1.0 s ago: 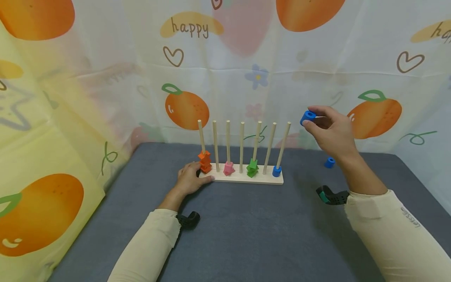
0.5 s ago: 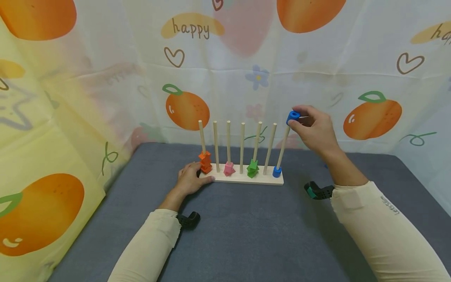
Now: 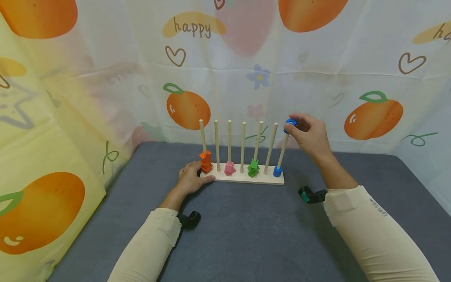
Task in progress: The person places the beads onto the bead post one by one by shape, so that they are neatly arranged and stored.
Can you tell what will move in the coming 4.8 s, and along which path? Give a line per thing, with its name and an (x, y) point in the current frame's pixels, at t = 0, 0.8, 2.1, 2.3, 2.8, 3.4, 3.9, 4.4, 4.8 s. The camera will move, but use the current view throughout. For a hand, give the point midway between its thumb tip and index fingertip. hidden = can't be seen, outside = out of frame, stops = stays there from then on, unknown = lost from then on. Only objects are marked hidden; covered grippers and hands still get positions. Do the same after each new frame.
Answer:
blue cylindrical bead: (290, 125) (285, 143) (279, 165) stops
blue cylindrical bead: (330, 164) (330, 164) (330, 164) (330, 164) (330, 164) (330, 164) (330, 164) (333, 164) (338, 155)
right hand: (282, 121) (276, 140) (274, 160) (277, 157) (304, 143) (337, 143) (328, 152) (324, 158) (330, 150)

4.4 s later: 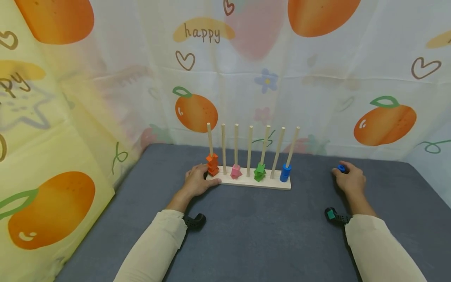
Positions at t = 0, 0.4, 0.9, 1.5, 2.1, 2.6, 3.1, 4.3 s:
blue cylindrical bead: (342, 169) (348, 160) (350, 140) (333, 119) (308, 118) (301, 124) (296, 135) (289, 159)
right hand: (333, 164) (339, 155) (340, 137) (321, 118) (298, 118) (292, 122) (289, 132) (282, 157)

